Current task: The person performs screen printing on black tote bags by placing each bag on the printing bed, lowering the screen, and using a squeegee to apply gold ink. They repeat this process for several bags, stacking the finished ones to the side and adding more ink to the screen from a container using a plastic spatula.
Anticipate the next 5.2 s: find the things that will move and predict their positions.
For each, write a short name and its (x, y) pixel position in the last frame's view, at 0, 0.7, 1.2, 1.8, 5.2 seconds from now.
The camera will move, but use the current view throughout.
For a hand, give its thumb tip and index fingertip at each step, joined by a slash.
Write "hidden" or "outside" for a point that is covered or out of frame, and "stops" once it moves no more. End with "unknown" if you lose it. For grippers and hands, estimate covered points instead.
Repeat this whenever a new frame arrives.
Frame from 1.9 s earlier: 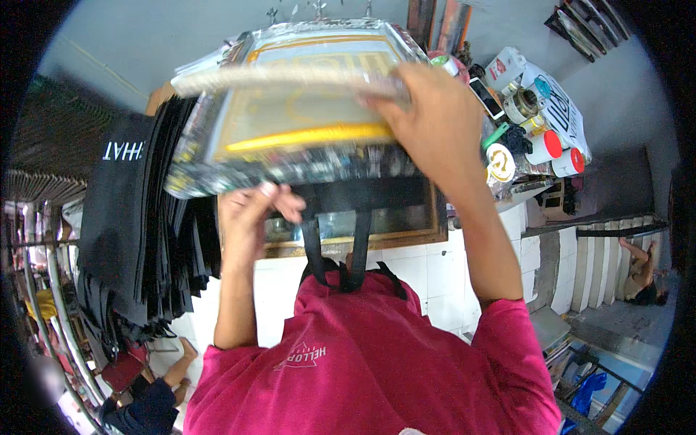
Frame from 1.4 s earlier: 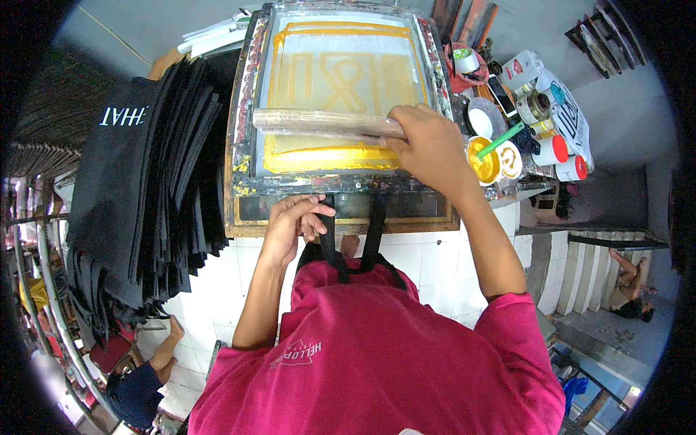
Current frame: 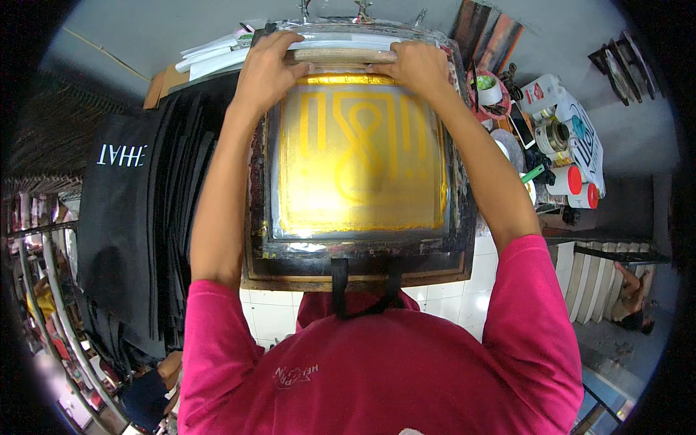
screen printing frame with yellow ink: (359, 147) (359, 147) (359, 147) (335, 126) hidden
wooden squeegee: (343, 58) (348, 158) (350, 232) (359, 106) hidden
black tote bag with white lettering: (117, 217) (117, 217) (117, 217) (117, 217) (369, 154)
left hand: (307, 57)/(299, 38) (305, 167)/(298, 149) (304, 252)/(299, 223) (258, 213)/(82, 174) (442, 111)/(411, 56)
right hand: (369, 74)/(397, 56) (381, 167)/(407, 149) (393, 236)/(406, 223) (472, 141)/(508, 119) unknown

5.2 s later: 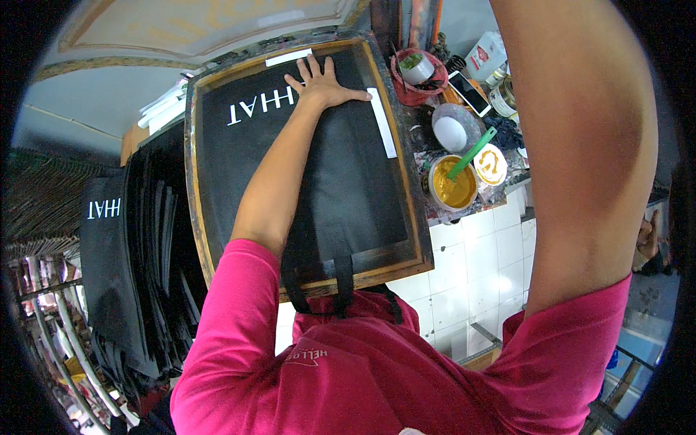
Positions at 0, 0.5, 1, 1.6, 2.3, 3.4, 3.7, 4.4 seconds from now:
wooden squeegee: hidden hidden hidden (286, 210) (269, 123) (266, 130) (273, 178) (301, 240)
black tote bag with white lettering: (313, 165) (310, 164) (314, 267) stops
left hand: (368, 102)/(327, 59) (370, 98)/(328, 56) (313, 52)/(291, 32) (275, 270)/(284, 270) (274, 278)/(286, 269) (237, 150)/(227, 134) (239, 199)/(231, 183) (261, 270)/(205, 238)

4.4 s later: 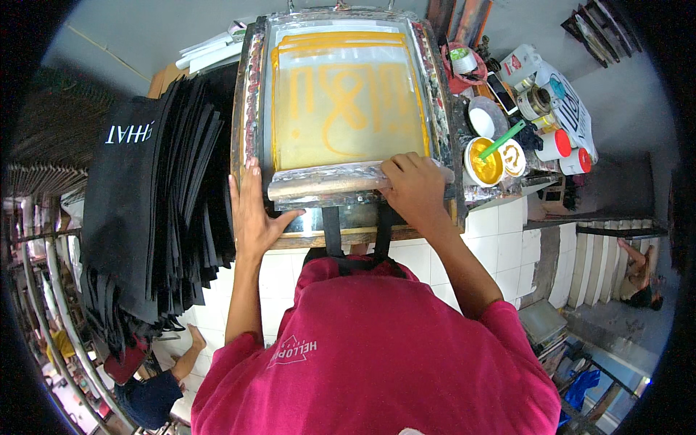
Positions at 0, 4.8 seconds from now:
left hand: (300, 211)/(254, 162) (385, 8)/outside

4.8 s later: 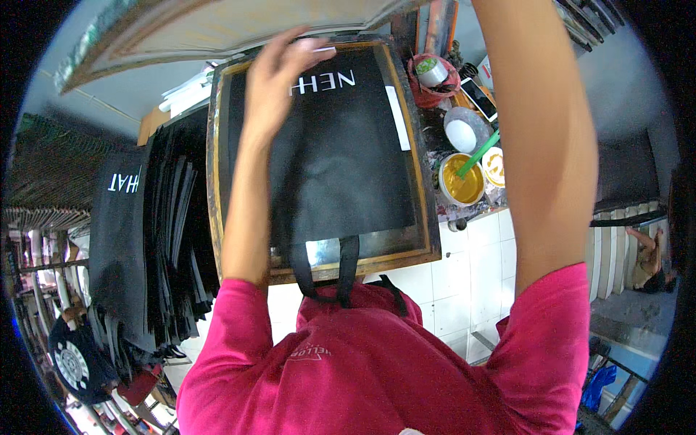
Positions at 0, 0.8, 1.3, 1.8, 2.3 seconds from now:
wooden squeegee: hidden (307, 206) (288, 100) (288, 70) (290, 112)
left hand: (308, 45)/(306, 32) (284, 252)/(295, 252) (282, 258)/(297, 254) (262, 213)/(274, 206) (256, 126)/(250, 114)

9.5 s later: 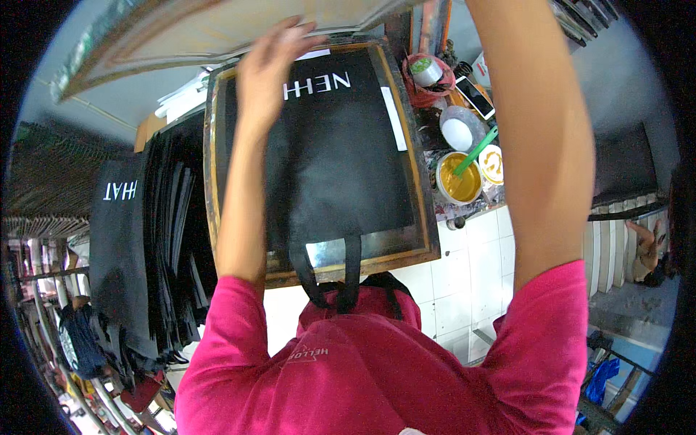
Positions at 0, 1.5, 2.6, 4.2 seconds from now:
screen printing frame with yellow ink: (223, 27) (308, 149) stops
wooden squeegee: hidden (269, 75) (281, 73) (313, 226)
left hand: (298, 41)/(290, 23) (272, 265)/(292, 258) (240, 91)/(238, 77) (269, 257)/(230, 220)
right hand: outside (298, 71)/(306, 56) (315, 75)/(328, 60) (346, 224)/(350, 211)

